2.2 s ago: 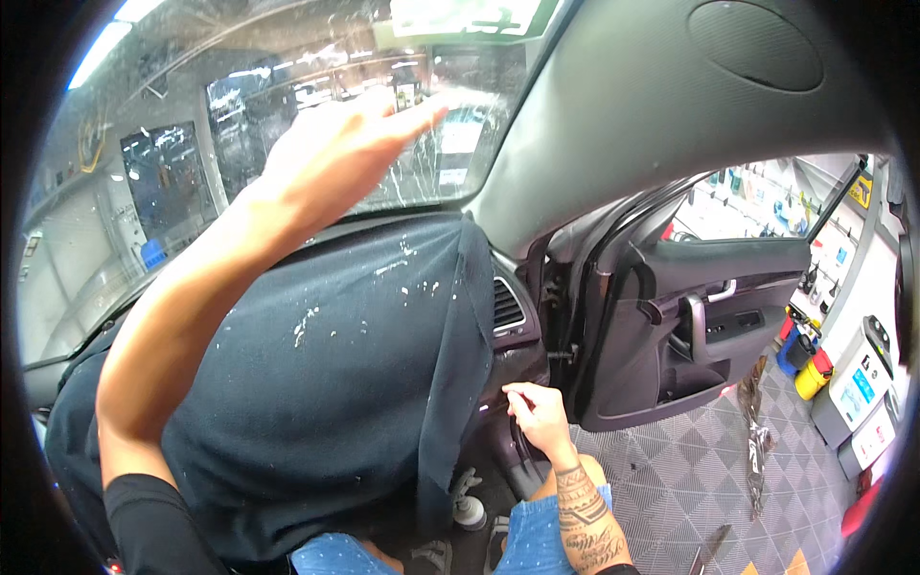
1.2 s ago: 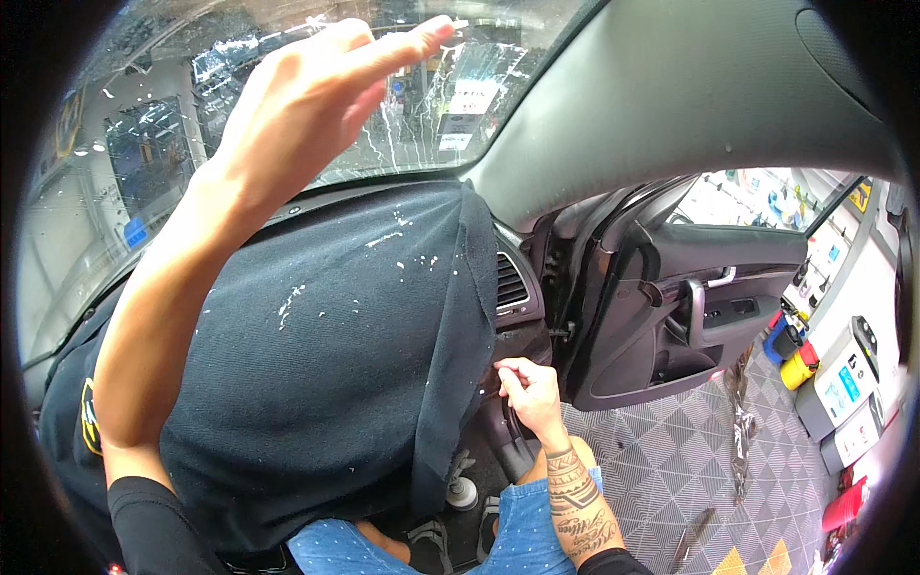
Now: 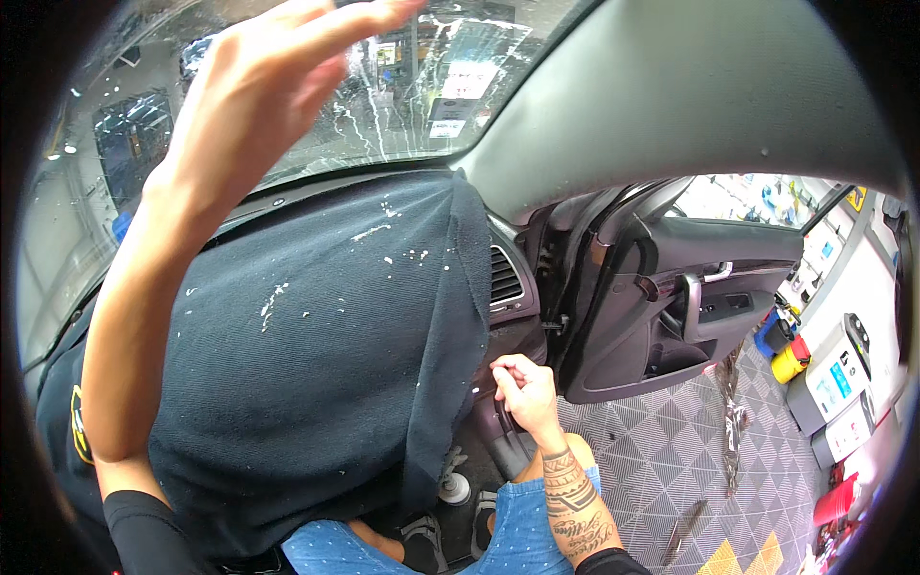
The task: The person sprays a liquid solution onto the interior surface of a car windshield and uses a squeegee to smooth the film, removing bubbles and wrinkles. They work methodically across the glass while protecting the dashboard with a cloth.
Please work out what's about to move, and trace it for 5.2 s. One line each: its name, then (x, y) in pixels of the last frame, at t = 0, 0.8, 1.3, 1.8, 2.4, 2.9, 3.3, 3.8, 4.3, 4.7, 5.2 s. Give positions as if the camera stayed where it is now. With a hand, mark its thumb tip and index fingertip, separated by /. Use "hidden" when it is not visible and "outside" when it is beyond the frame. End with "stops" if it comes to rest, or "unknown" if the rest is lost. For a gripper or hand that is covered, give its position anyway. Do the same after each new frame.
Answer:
thin metal scraper blade: hidden hidden (367, 34) (416, 41) (367, 71) (378, 40) (395, 32) (399, 57) (427, 18) (437, 40) (330, 216)
left hand: (326, 57)/(429, 5) (329, 58)/(427, 4) (313, 101)/(371, 44) (362, 106)/(403, 52) (333, 125)/(360, 82) (350, 111)/(369, 64) (348, 110)/(382, 62) (342, 120)/(377, 75) (360, 94)/(411, 39) (360, 98)/(421, 53) (294, 274)/(310, 233)
right hand: (495, 373)/(492, 368) (491, 371)/(490, 369) (493, 377)/(492, 374) (494, 374)/(492, 372) (493, 376)/(490, 373) (494, 373)/(491, 374) (496, 374)/(494, 375) (494, 372)/(492, 374) (494, 374)/(491, 374) (496, 372)/(492, 373) (544, 407)/(544, 406)

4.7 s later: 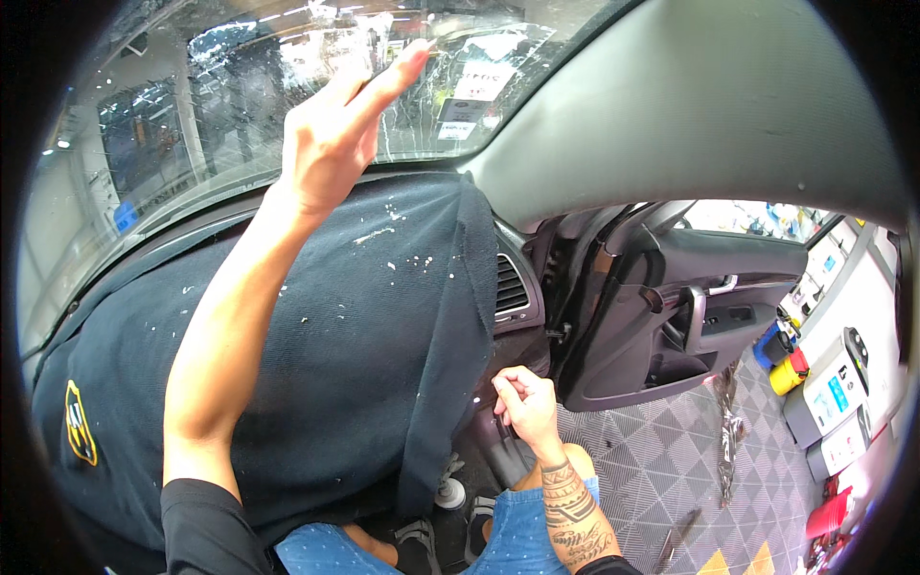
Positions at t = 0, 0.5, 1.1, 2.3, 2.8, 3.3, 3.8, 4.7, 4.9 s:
thin metal scraper blade: (448, 39) (331, 221) (269, 385) (379, 479) (373, 499) (375, 494) (364, 493) (315, 496) (282, 505)
white spray bottle with grey trigger: (450, 489) (450, 489) hidden (503, 513) (462, 554) outside (459, 570) (441, 560) (430, 552)
left hand: (365, 98)/(432, 52) (292, 280)/(309, 238) (280, 438)/(251, 392) (394, 517)/(401, 490) (402, 532)/(406, 505) (393, 527)/(398, 498) (387, 508)/(393, 485) (348, 513)/(357, 494) (322, 521)/(331, 501)
right hand: (497, 382)/(492, 383) (543, 415)/(543, 415) (434, 478)/(466, 451) (528, 486)/(526, 432) (486, 523)/(473, 490) (473, 554)/(448, 475) (469, 563)/(453, 505) (411, 496)/(466, 453) (399, 540)/(449, 492)

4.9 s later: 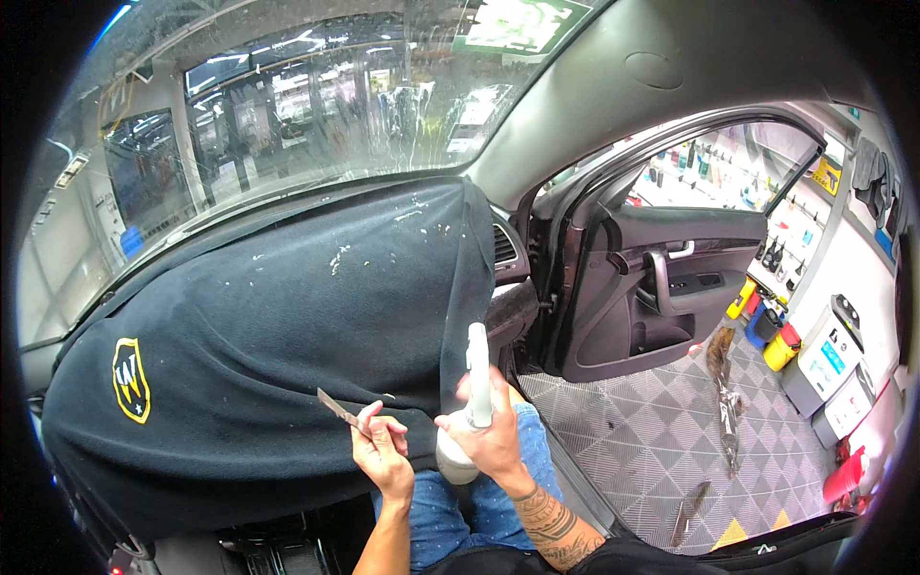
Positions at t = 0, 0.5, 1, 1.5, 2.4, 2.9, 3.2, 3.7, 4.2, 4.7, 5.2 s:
thin metal scraper blade: (339, 410) (334, 376) (341, 399) (363, 306) (503, 76) (504, 80) (496, 78) (496, 83) (498, 78) (500, 83) (493, 92)
white spray bottle with grey trigger: (464, 431) (495, 415) (475, 421) (464, 432) (478, 418) stops
left hand: (374, 418)/(380, 405) (347, 409)/(355, 391) (339, 433)/(343, 418) (336, 332)/(344, 319) (441, 86)/(479, 72) (436, 88)/(482, 75) (426, 89)/(480, 73) (422, 89)/(483, 76) (438, 89)/(482, 76) (436, 88)/(484, 76) (434, 98)/(474, 89)
right hand: (439, 420)/(476, 374) (493, 386)/(500, 385) (465, 429)/(473, 421) (468, 448)/(475, 431) (505, 365)/(507, 355) stops

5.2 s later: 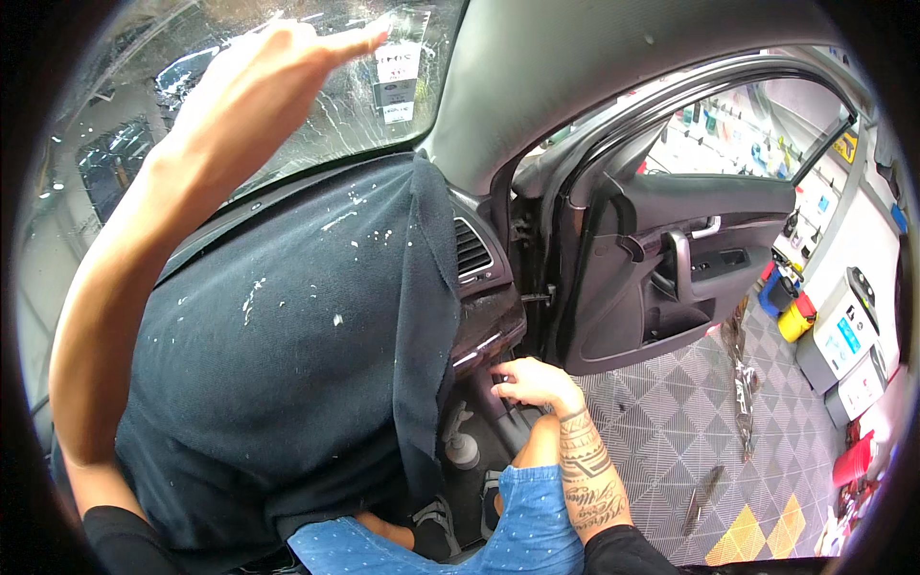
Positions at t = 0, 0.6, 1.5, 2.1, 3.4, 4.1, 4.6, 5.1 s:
left hand: (307, 57)/(373, 26) (300, 76)/(359, 23) (316, 63)/(375, 16) (309, 59)/(368, 24) (300, 81)/(381, 31) (297, 82)/(369, 38) (286, 64)/(361, 12) (278, 72)/(358, 20)
right hand: (495, 390)/(490, 367) (488, 395)/(489, 378) (488, 398)/(483, 374) (484, 400)/(481, 379) (482, 399)/(479, 381) (481, 403)/(475, 383) stops

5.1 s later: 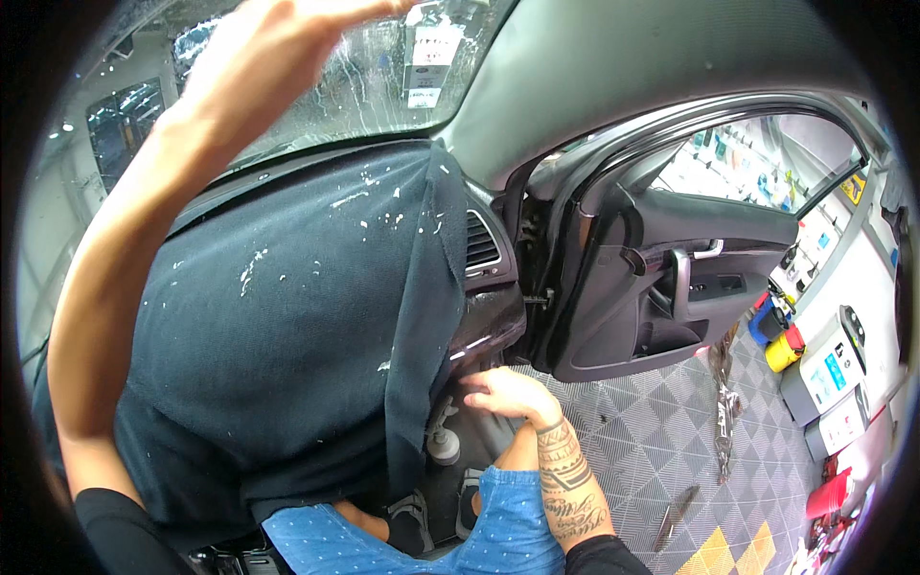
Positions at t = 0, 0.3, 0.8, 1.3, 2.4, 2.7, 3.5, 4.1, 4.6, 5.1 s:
thin metal scraper blade: hidden (448, 12) (434, 14) (410, 14) (424, 17) (427, 18) (196, 293) (251, 421) (375, 355) (296, 167)
left hand: (320, 33)/outside (316, 45)/(401, 1) (325, 45)/outside (314, 59)/(372, 10) (333, 40)/outside (314, 42)/(388, 14) (181, 337)/(182, 318) (251, 469)/(250, 439) (359, 429)/(352, 377) (231, 222)/(255, 189)
right hand: (468, 401)/(465, 383) (467, 403)/(464, 384) (467, 404)/(465, 385) (462, 406)/(460, 389) (464, 402)/(460, 387) (463, 401)/(458, 387) (475, 428)/(464, 408) (385, 471)/(376, 441) (354, 407)/(343, 421) (408, 324)/(383, 287)

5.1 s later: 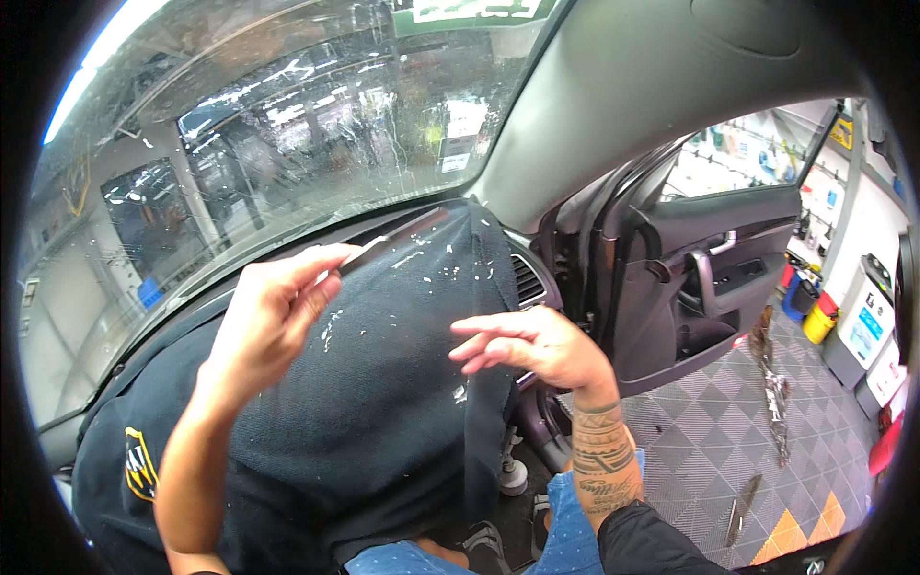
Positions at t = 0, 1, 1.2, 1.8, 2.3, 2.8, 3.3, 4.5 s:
thin metal scraper blade: (391, 237) (443, 86) (447, 93) (453, 101) (474, 85) (474, 86) (467, 101) (471, 105)
left hand: (341, 283)/(357, 256) (377, 122)/(437, 93) (377, 126)/(442, 94) (387, 134)/(449, 101) (411, 123)/(472, 89) (402, 124)/(452, 98) (401, 130)/(460, 99) (392, 131)/(453, 106)
right hand: (493, 350)/(464, 326) (554, 259)/(555, 252) (556, 263)/(554, 256) (557, 267)/(553, 262) stops

